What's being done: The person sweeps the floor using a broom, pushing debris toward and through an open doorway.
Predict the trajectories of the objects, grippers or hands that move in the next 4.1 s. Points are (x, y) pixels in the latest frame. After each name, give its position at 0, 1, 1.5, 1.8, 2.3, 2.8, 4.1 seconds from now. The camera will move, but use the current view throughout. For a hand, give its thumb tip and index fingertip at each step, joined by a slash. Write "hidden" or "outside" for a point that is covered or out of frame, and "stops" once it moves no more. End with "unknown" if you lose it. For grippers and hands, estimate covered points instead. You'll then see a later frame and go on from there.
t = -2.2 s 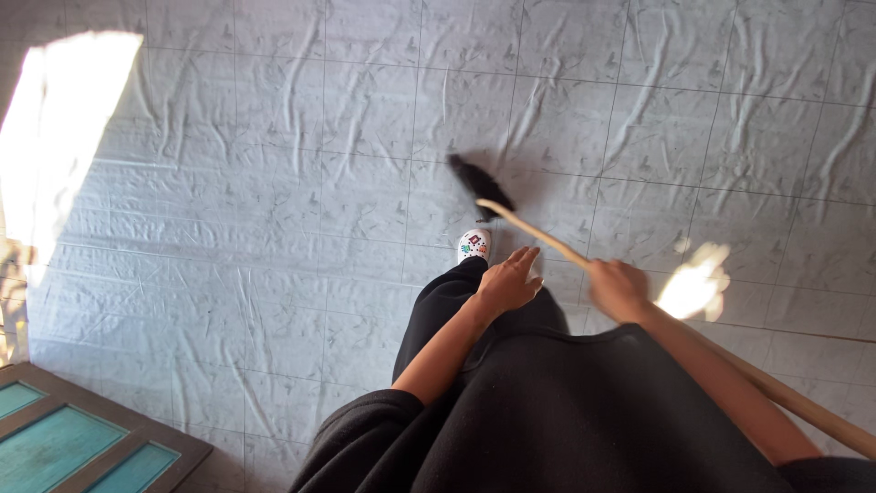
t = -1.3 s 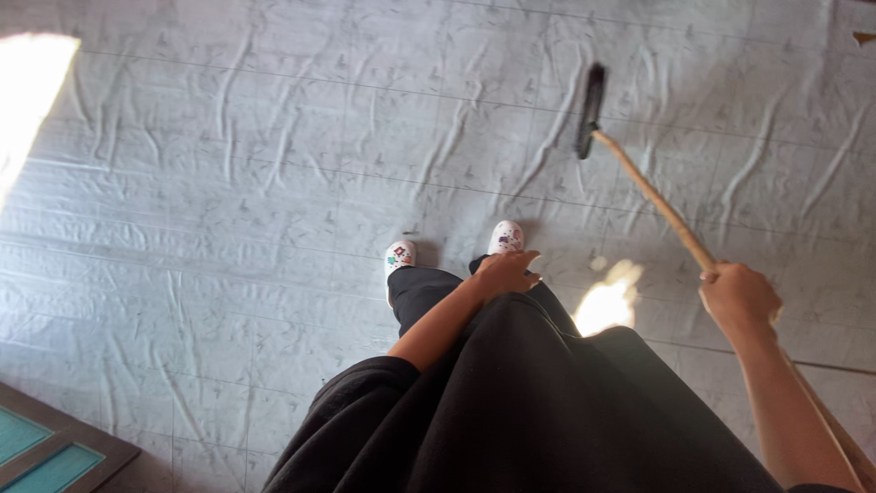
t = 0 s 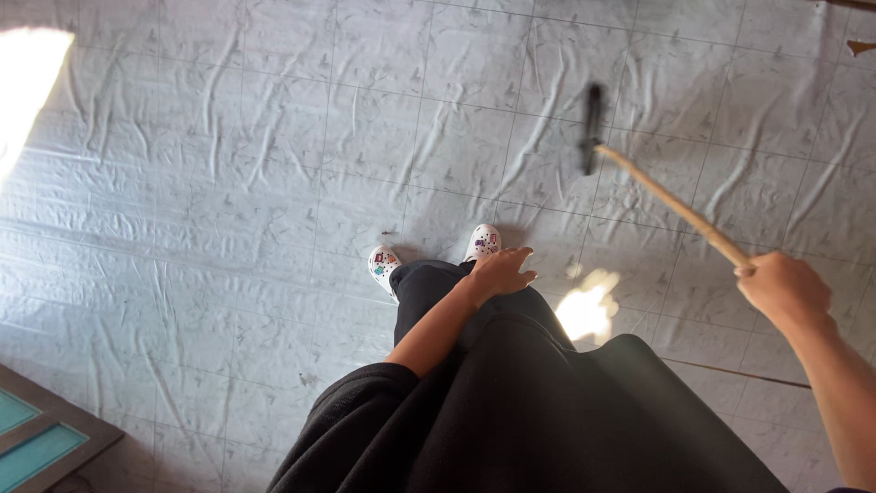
wooden-handled broom with black bristles: (704, 227) (518, 192) (646, 167) (472, 221) (514, 179) (682, 211) (617, 65)
left hand: (533, 276)/(528, 251) (525, 247)/(529, 236) (484, 240)/(474, 258) (463, 251)/(453, 235) (497, 257)/(491, 225) (492, 261)/(488, 236) (437, 165)/(434, 153)
right hand: (740, 274)/(747, 274) (557, 225)/(558, 224) (673, 213)/(686, 216) (512, 242)/(519, 240) (548, 215)/(554, 219) (713, 254)/(725, 266) (657, 92)/(672, 105)

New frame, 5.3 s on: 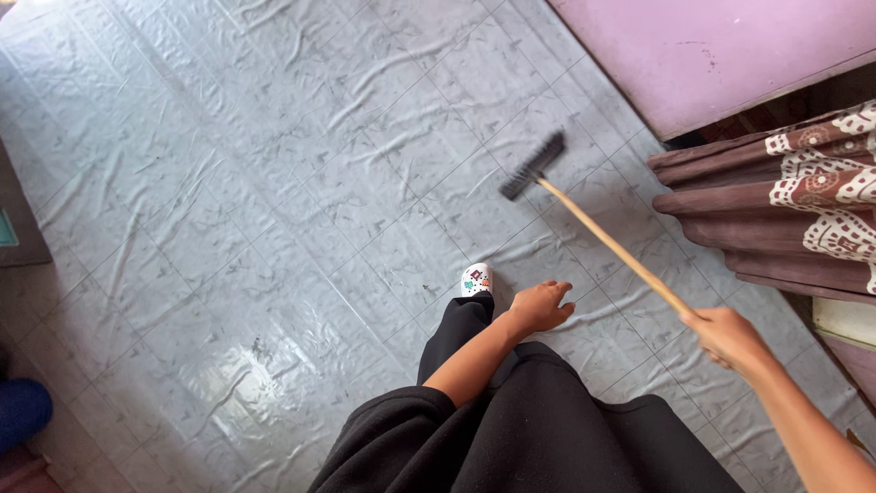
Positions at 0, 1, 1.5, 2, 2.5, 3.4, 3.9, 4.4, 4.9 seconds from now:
wooden-handled broom with black bristles: (646, 275) (576, 224) (796, 174) (593, 172) (682, 167) (508, 99) (624, 39) (537, 67) (540, 90)
left hand: (571, 306)/(568, 286) (550, 279)/(540, 255) (610, 233)/(600, 215) (613, 218)/(596, 199) (629, 205)/(615, 190) (509, 147)/(499, 133) (532, 133)/(527, 119) (488, 135)/(478, 121) (511, 146)/(506, 132)
right hand: (685, 318)/(681, 317) (616, 257)/(614, 252) (831, 215)/(833, 205) (627, 195)/(628, 193) (722, 201)/(721, 193) (538, 127)/(536, 130) (660, 78)/(664, 69) (574, 86)/(575, 88) (568, 124)/(584, 129)

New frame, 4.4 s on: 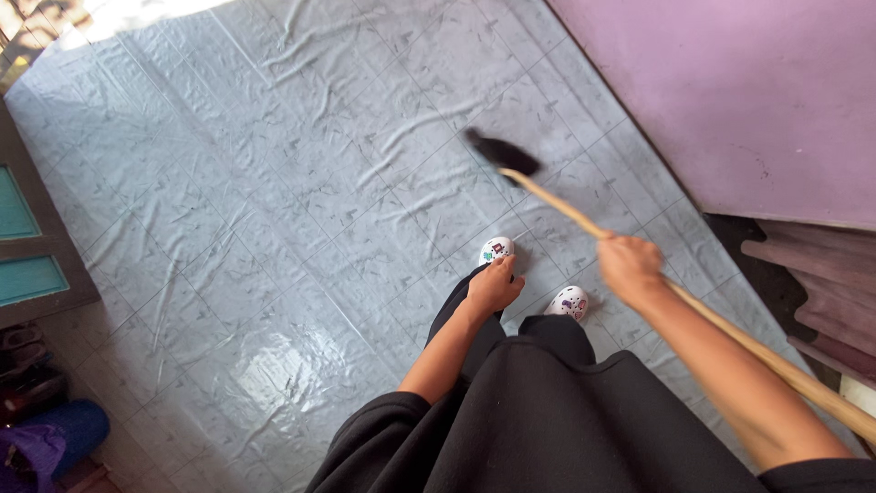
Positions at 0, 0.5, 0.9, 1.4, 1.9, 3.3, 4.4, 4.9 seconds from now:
wooden-handled broom with black bristles: (579, 219) (580, 248) (672, 418) outside (407, 349) (348, 327) (389, 367) (387, 321)
left hand: (524, 280)/(513, 256) (547, 298)/(542, 274) (522, 388)/(525, 359) (450, 427)/(453, 404) (347, 380)/(348, 357) (349, 381)/(350, 357) (350, 388)/(353, 364) (350, 373)/(353, 344)
right hand: (616, 251)/(617, 246) (607, 293)/(623, 295) (683, 473)/(694, 484) outside (423, 386)/(433, 397) (364, 359)/(375, 363) (400, 411)/(410, 408) (396, 363)/(407, 356)

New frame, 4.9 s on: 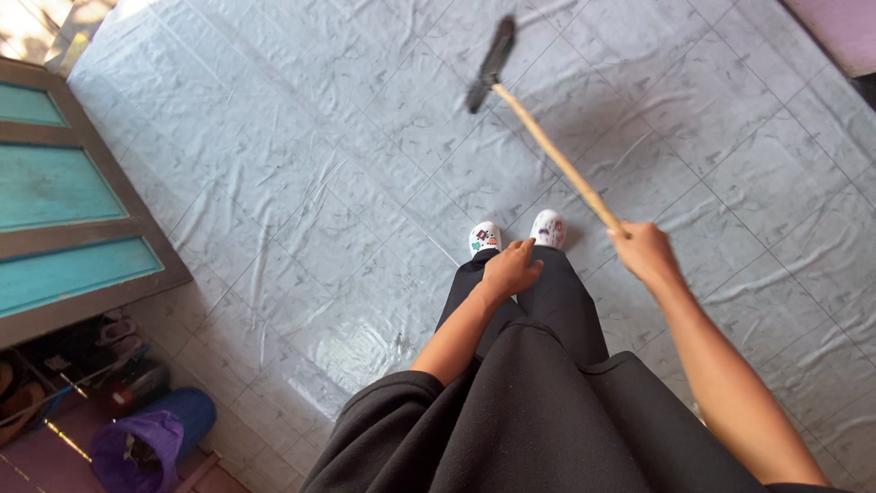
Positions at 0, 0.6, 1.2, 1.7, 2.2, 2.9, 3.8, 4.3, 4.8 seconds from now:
wooden-handled broom with black bristles: (586, 190) (827, 231) (584, 105) (845, 94) (672, 87) outside outside outside outside
left hand: (541, 263)/(532, 236) (601, 231)/(591, 210) (589, 188)/(574, 169) (604, 123)/(593, 119) (584, 106)/(571, 96) (620, 90)/(607, 54) (603, 72)/(585, 30) (622, 5)/outside outside
right hand: (611, 232)/(613, 228) (836, 283)/(848, 286) (626, 134)/(626, 139) (869, 149)/outside (706, 124)/(713, 126) (863, 31)/(867, 39) outside outside outside

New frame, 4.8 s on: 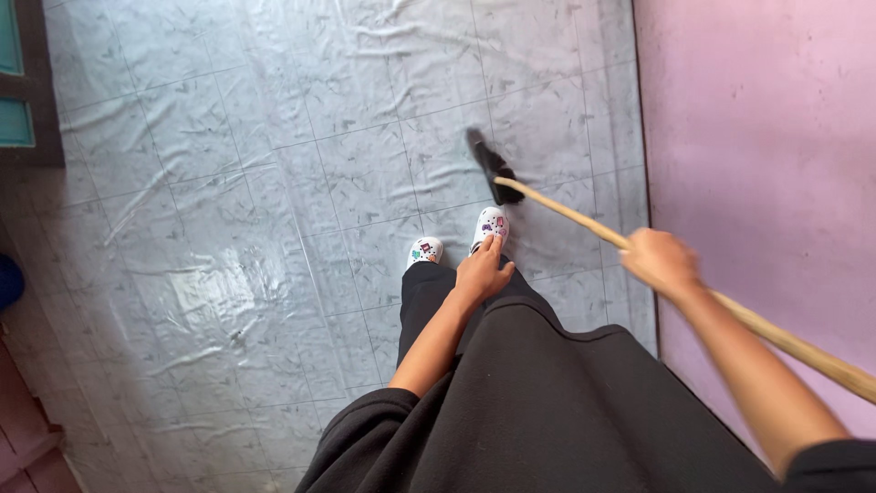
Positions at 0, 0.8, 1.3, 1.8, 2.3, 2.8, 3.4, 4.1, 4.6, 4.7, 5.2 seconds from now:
wooden-handled broom with black bristles: (597, 227) (519, 214) (606, 159) (565, 163) (473, 79) (611, 111) (370, 72) (329, 180) outside outside (314, 144)
left hand: (512, 266)/(496, 235) (503, 271)/(485, 250) (495, 228)/(482, 208) (436, 208)/(426, 194) (429, 180)/(419, 166) (409, 182)/(400, 171) (390, 163)/(376, 152) (366, 188)/(366, 197) (347, 96)/(340, 110) (353, 104)/(348, 120) (361, 170)/(358, 189)
right hand: (626, 257)/(633, 253) (556, 242)/(559, 242) (635, 210)/(641, 206) (594, 204)/(599, 199) (505, 123)/(514, 126) (628, 155)/(643, 154) (408, 95)/(428, 96) (341, 155)/(353, 143) outside outside (328, 108)/(333, 107)

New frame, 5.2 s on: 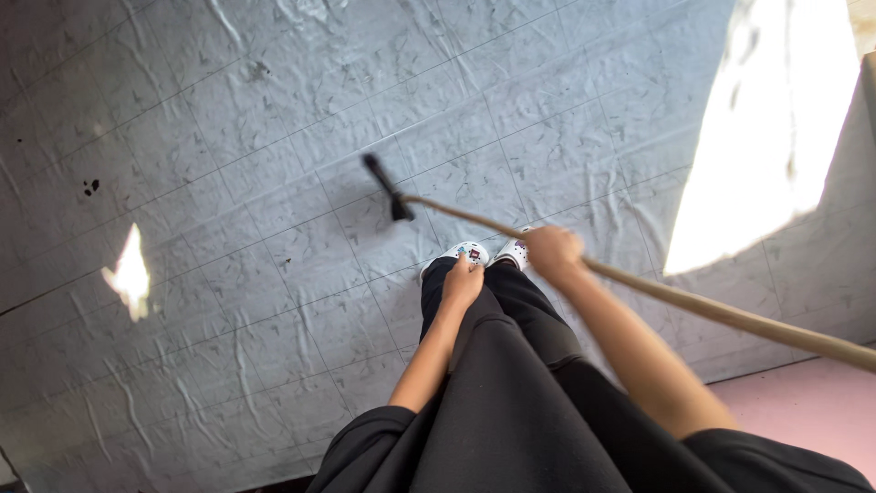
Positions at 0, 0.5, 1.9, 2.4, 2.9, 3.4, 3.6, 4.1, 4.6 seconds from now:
wooden-handled broom with black bristles: (500, 227) (734, 155) (620, 71) (383, 11) (661, 10) outside outside outside outside
left hand: (481, 264)/(462, 250) (551, 245)/(534, 227) (426, 124)/(420, 118) (394, 101)/(385, 99) outside outside/(433, 5) outside/(415, 12) outside outside
right hand: (537, 246)/(538, 245) (758, 210)/(766, 219) (646, 117)/(662, 129) (406, 21)/(423, 32) (701, 32)/(713, 54) outside outside outside outside

